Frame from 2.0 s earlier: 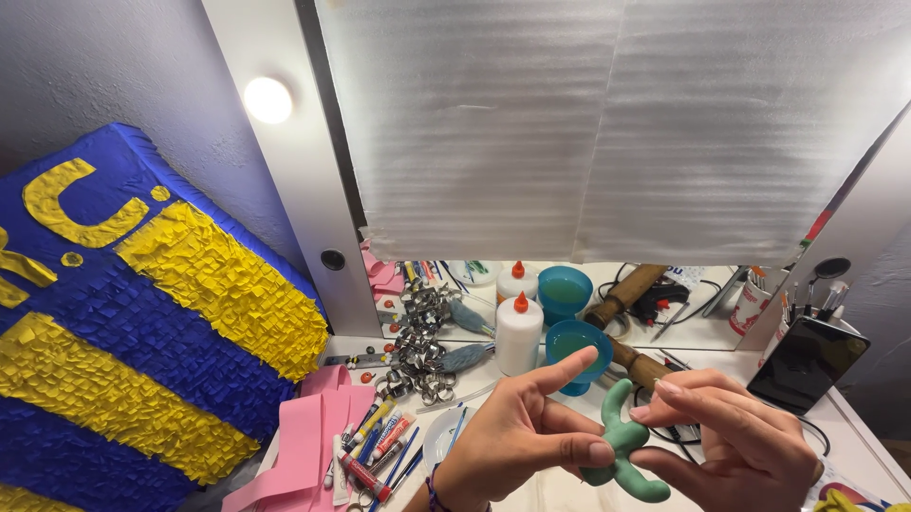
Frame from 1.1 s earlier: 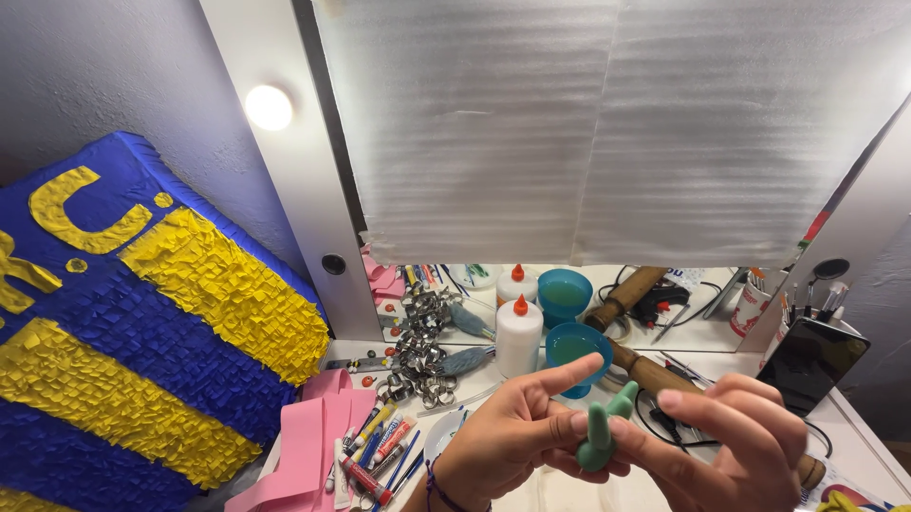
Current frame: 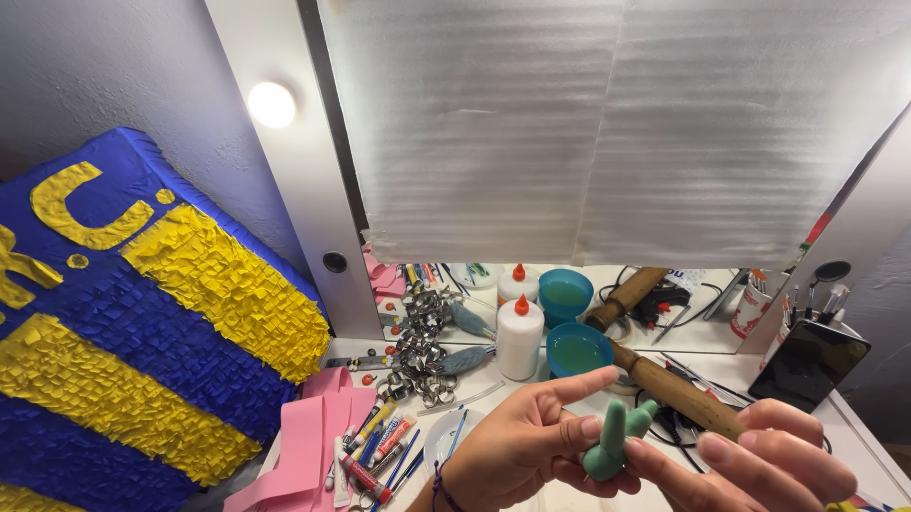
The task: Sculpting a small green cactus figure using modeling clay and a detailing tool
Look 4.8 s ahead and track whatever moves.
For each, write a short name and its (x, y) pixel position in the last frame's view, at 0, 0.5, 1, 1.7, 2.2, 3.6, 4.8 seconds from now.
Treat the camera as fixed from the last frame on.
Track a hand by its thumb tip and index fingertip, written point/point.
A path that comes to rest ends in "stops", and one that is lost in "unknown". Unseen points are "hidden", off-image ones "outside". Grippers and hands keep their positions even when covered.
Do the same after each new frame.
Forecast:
green clay cactus figure: (613, 444) (606, 401) (605, 404) (601, 405) (610, 410) (600, 410) (589, 400)
left hand: (598, 421)/(619, 370) (588, 400)/(584, 344) (599, 417)/(579, 340) (604, 436)/(563, 334) (618, 437)/(615, 397) (610, 443)/(608, 397) (602, 430)/(592, 388)
right hand: (625, 427)/(648, 447) (595, 469)/(626, 407) (630, 413)/(643, 387) (637, 438)/(654, 377) (634, 439)/(639, 417) (633, 439)/(670, 329) (613, 409)/(653, 322)

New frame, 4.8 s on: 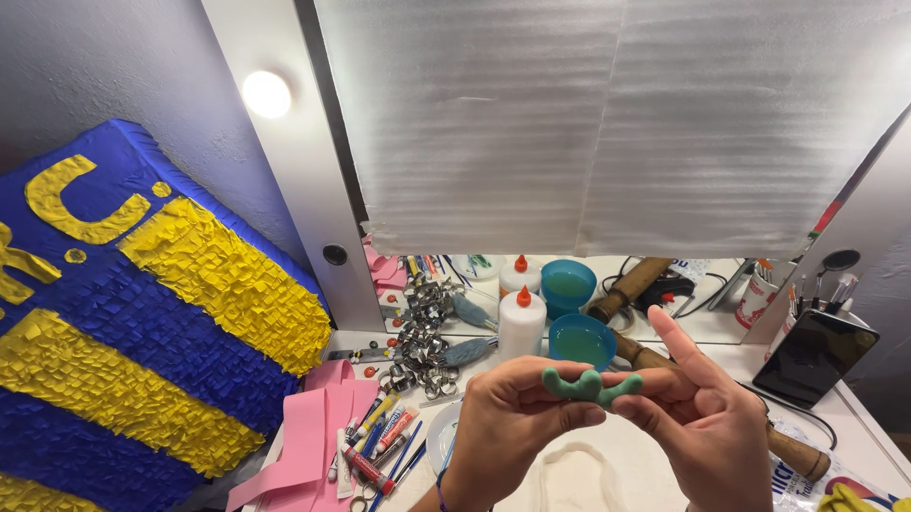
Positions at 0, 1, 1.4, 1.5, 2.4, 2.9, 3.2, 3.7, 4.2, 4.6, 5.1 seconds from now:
green clay cactus figure: (592, 390) (593, 391) (594, 389) (593, 388) (594, 366) (590, 371) (584, 365) (589, 364) (575, 357) (576, 353) (585, 361)
left hand: (605, 420)/(595, 378) (602, 421)/(596, 377) (596, 405)/(592, 368) (602, 407)/(599, 373) (604, 389)/(593, 343) (604, 382)/(595, 351) (594, 379)/(585, 344) (601, 389)/(590, 338) (587, 380)/(574, 328) (588, 377)/(576, 326) (607, 392)/(581, 331)
right hand: (615, 399)/(657, 311) (660, 404)/(669, 304) (623, 403)/(666, 303) (619, 403)/(663, 304) (590, 390)/(701, 320) (597, 385)/(695, 333) (590, 400)/(696, 334) (599, 391)/(721, 335) (601, 401)/(732, 333) (611, 391)/(741, 333) (620, 402)/(755, 338)

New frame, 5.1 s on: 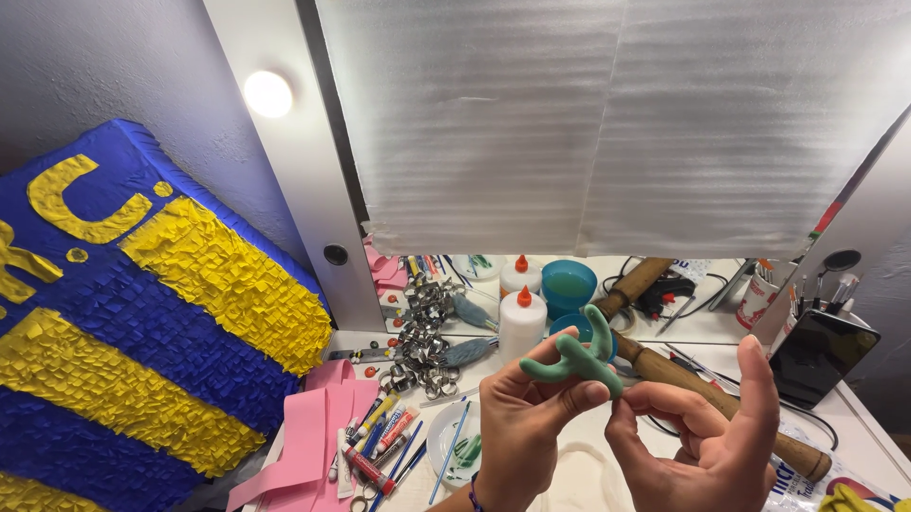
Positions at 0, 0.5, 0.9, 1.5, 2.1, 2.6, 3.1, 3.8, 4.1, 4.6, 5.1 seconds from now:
green clay cactus figure: (581, 361) (580, 365) (579, 364) (577, 364) (580, 366) (595, 380) (595, 398) stops
left hand: (603, 393)/(578, 332) (603, 393)/(575, 331) (600, 392)/(570, 331) (596, 393)/(565, 328) (602, 396)/(577, 333) (586, 383)/(593, 361) (606, 406)/(606, 384) (614, 418)/(613, 380) (615, 409)/(615, 390) (617, 409)/(614, 393) (618, 417)/(619, 387)
right hand: (616, 403)/(752, 338) (619, 409)/(740, 340) (619, 413)/(736, 343) (622, 421)/(733, 345) (593, 387)/(622, 366) (613, 391)/(624, 370) (609, 421)/(624, 385) (617, 418)/(623, 386) (620, 421)/(620, 398) (613, 423)/(622, 385) (629, 417)/(640, 373)

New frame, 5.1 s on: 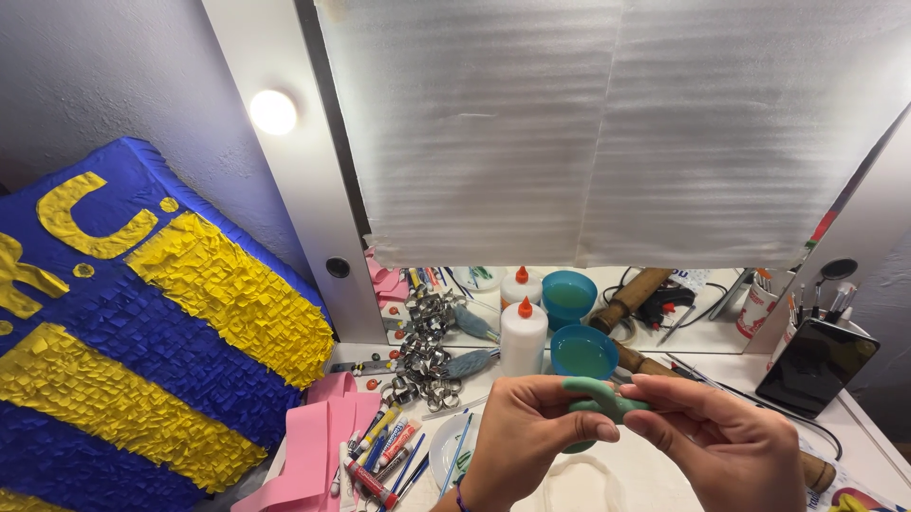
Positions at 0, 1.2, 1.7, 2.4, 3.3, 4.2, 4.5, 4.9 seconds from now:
green clay cactus figure: (602, 407) (603, 415) (604, 411) (606, 418) (599, 413) (600, 410) (608, 401) (611, 373)
left hand: (619, 425)/(619, 396) (606, 413)/(617, 398) (602, 408)/(615, 400) (607, 417)/(618, 400) (604, 410)/(612, 400) (598, 412)/(603, 414) (542, 370)/(597, 364) (613, 409)/(631, 381)
right hand: (630, 426)/(640, 382) (623, 443)/(656, 368) (618, 427)/(685, 368) (620, 447)/(695, 348) (601, 434)/(674, 346) (614, 437)/(685, 335) (631, 419)/(694, 325) (625, 392)/(721, 322)

